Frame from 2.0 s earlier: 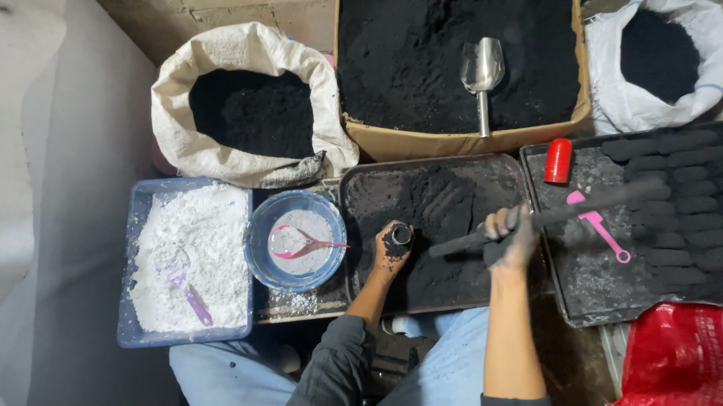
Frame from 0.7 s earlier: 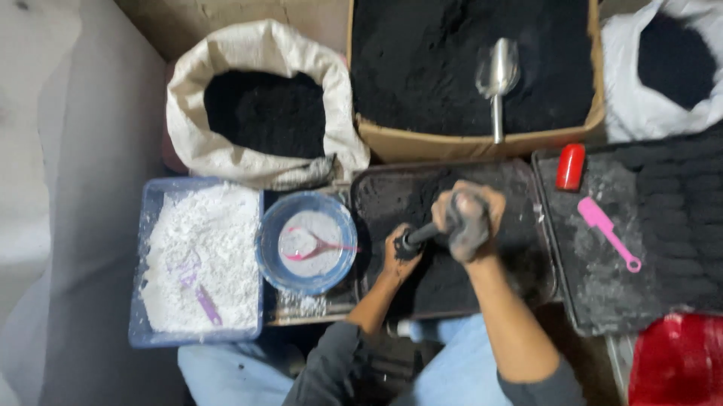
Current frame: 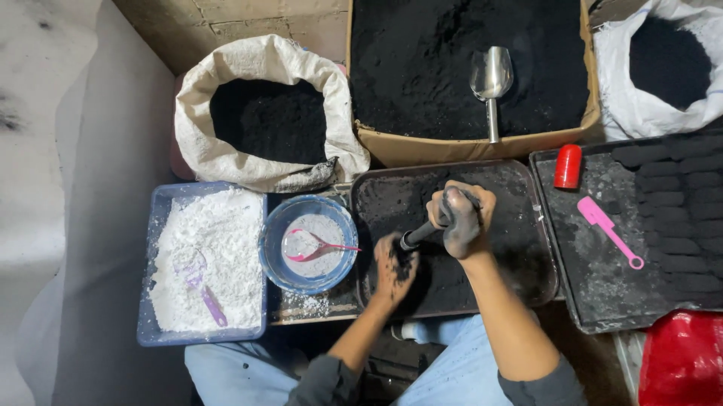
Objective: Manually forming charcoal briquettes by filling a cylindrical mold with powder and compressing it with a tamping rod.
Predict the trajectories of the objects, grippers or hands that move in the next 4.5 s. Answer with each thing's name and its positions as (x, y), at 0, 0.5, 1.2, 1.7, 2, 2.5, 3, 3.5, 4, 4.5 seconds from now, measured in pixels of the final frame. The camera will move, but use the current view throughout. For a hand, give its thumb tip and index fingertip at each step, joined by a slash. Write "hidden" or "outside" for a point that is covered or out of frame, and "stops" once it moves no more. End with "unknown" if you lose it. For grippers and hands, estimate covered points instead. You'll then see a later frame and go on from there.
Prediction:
long black tamping rod: (441, 221) (445, 227) (448, 227) (463, 230) (466, 222) (434, 224) (485, 250) (442, 228) (443, 228) (470, 198)
left hand: (417, 253)/(403, 238) (402, 273)/(392, 252) (424, 242)/(419, 237) (428, 241)/(421, 237) (428, 239)/(421, 238) (428, 241)/(417, 241) (425, 232)/(419, 238) (423, 240)/(416, 239) stops
right hand: (445, 195)/(418, 203) (445, 194)/(437, 231) (424, 206)/(427, 237) (442, 203)/(448, 245) (445, 193)/(452, 238) (406, 207)/(416, 239) (423, 208)/(425, 242) (414, 212)/(424, 243) (421, 206)/(426, 238) (444, 171)/(447, 218)

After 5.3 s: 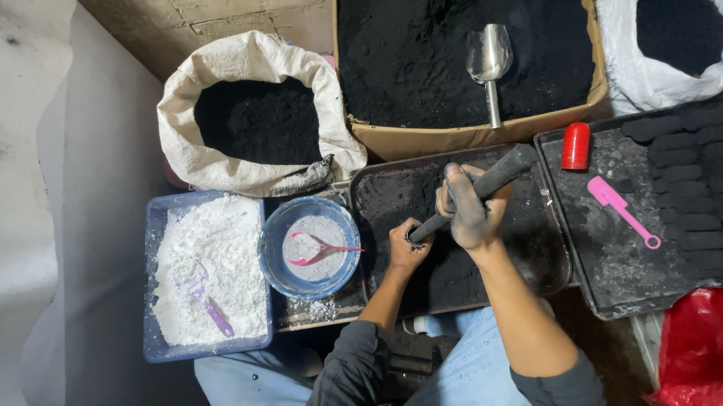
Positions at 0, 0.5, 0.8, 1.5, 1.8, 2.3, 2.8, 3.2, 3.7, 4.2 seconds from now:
long black tamping rod: (470, 196) (445, 208) (440, 212) (447, 204) (408, 230) (446, 237) (450, 244) (453, 230) stops
right hand: (446, 166)/(451, 212) (421, 187)/(428, 226) (406, 204)/(414, 239) (415, 189)/(421, 224) (382, 219)/(408, 244) (423, 220)/(436, 251) (431, 219)/(439, 240) (424, 214)/(433, 242) (427, 214)/(438, 244) (426, 215)/(438, 245)

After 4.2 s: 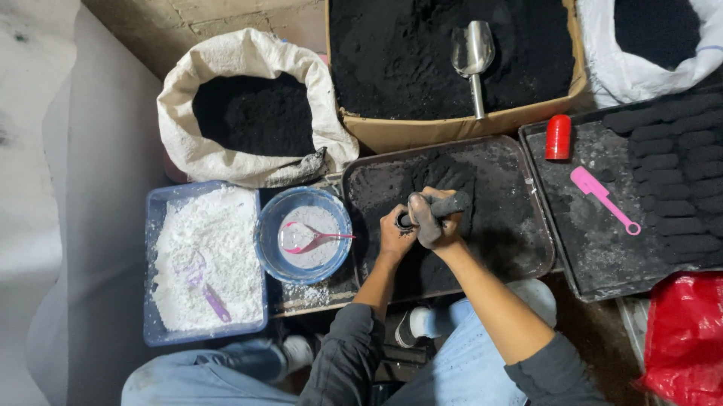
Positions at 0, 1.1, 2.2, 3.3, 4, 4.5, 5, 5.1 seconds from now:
long black tamping rod: (435, 211) (443, 198) (433, 200) (420, 203) (422, 200) (435, 194) (430, 202) (440, 218)
right hand: (408, 196)/(421, 225) (424, 178)/(430, 213) (414, 179)/(420, 212) (407, 180)/(414, 211) (407, 181)/(414, 213) (414, 170)/(418, 208) (409, 187)/(418, 214) (416, 212)/(419, 220)

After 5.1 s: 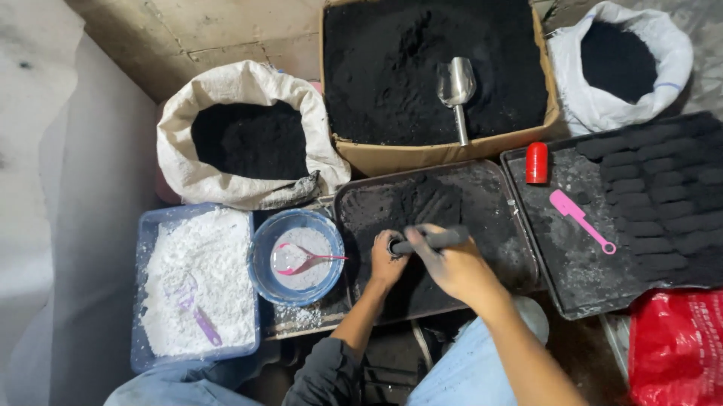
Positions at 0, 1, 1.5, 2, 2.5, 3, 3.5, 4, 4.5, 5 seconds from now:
long black tamping rod: (429, 242) (446, 376) (437, 378) (437, 379) (432, 377) (428, 374) (422, 362) (433, 372) (483, 312) (472, 244)
cylindrical steel mold: (394, 248) (402, 268) (396, 265) (398, 268) (395, 266) (392, 266) (392, 270) (404, 282) (374, 190) (374, 209)
left hand: (408, 249)/(400, 239) (399, 244)/(406, 259) (395, 243)/(402, 257) (397, 246)/(400, 257) (393, 245)/(397, 256) (391, 247)/(393, 256) (393, 252)/(394, 260) (403, 258)/(410, 272) (384, 191)/(371, 186) (378, 229)/(376, 208)
right hand: (407, 237)/(409, 244) (446, 386)/(441, 376) (434, 387)/(428, 377) (436, 391)/(431, 386) (429, 385)/(426, 388) (425, 383)/(420, 374) (419, 364)/(415, 355) (430, 375)/(427, 364) (482, 331)/(479, 323) (466, 255)/(480, 248)

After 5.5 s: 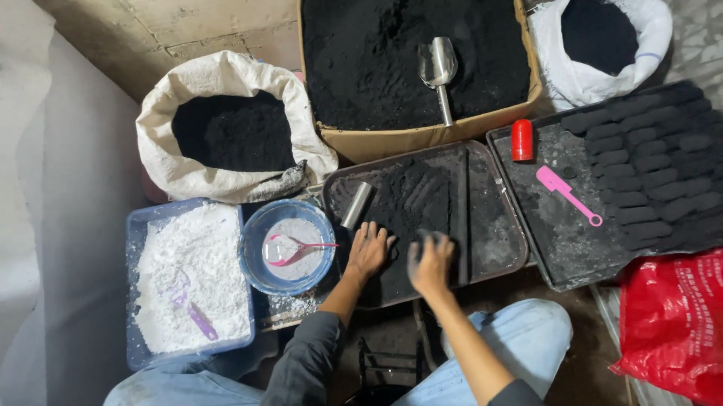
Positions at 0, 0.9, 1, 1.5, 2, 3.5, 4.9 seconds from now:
left hand: (394, 241)/(382, 236) (386, 240)/(386, 218) (381, 243)/(378, 219) (383, 251)/(375, 230) (384, 250)/(377, 228) (381, 251)/(372, 227) (379, 256)/(378, 229)
right hand: (417, 245)/(426, 234) (382, 266)/(390, 228) (381, 257)/(382, 233) (389, 219)/(394, 220) (395, 181)/(408, 161) (379, 232)/(378, 218) (387, 238)/(397, 213)

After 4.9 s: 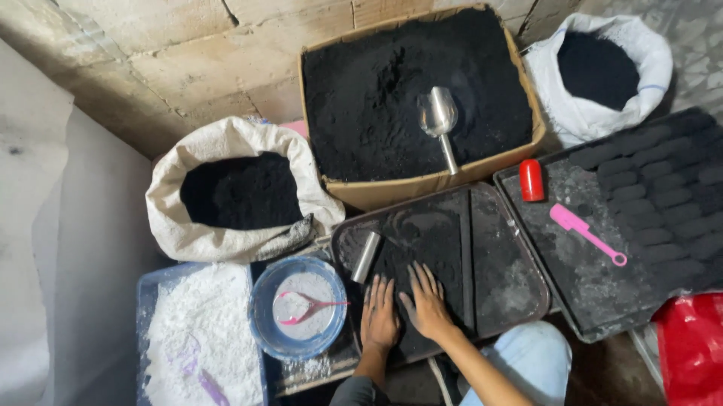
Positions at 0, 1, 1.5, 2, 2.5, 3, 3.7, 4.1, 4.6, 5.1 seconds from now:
cylindrical steel mold: (366, 257) (366, 257) (366, 257) (366, 257) (366, 257) (366, 257) (365, 254) (381, 265) (405, 293) (409, 302)
left hand: (393, 306)/(390, 278) (390, 304)/(386, 280) (390, 307)/(386, 280) (392, 303)/(383, 278) (391, 306)/(383, 278) (399, 304)/(387, 280) (391, 299)/(382, 281) (390, 300)/(373, 286) (400, 305)/(383, 292) (413, 322)/(397, 307)
right hand: (400, 289)/(409, 262) (391, 292)/(402, 300) (397, 261)/(401, 239) (396, 299)/(387, 279) (399, 325)/(391, 288) (396, 292)/(396, 290) (364, 239)/(378, 234) (381, 272)/(395, 270) (421, 278)/(431, 273) (425, 280)/(428, 277)

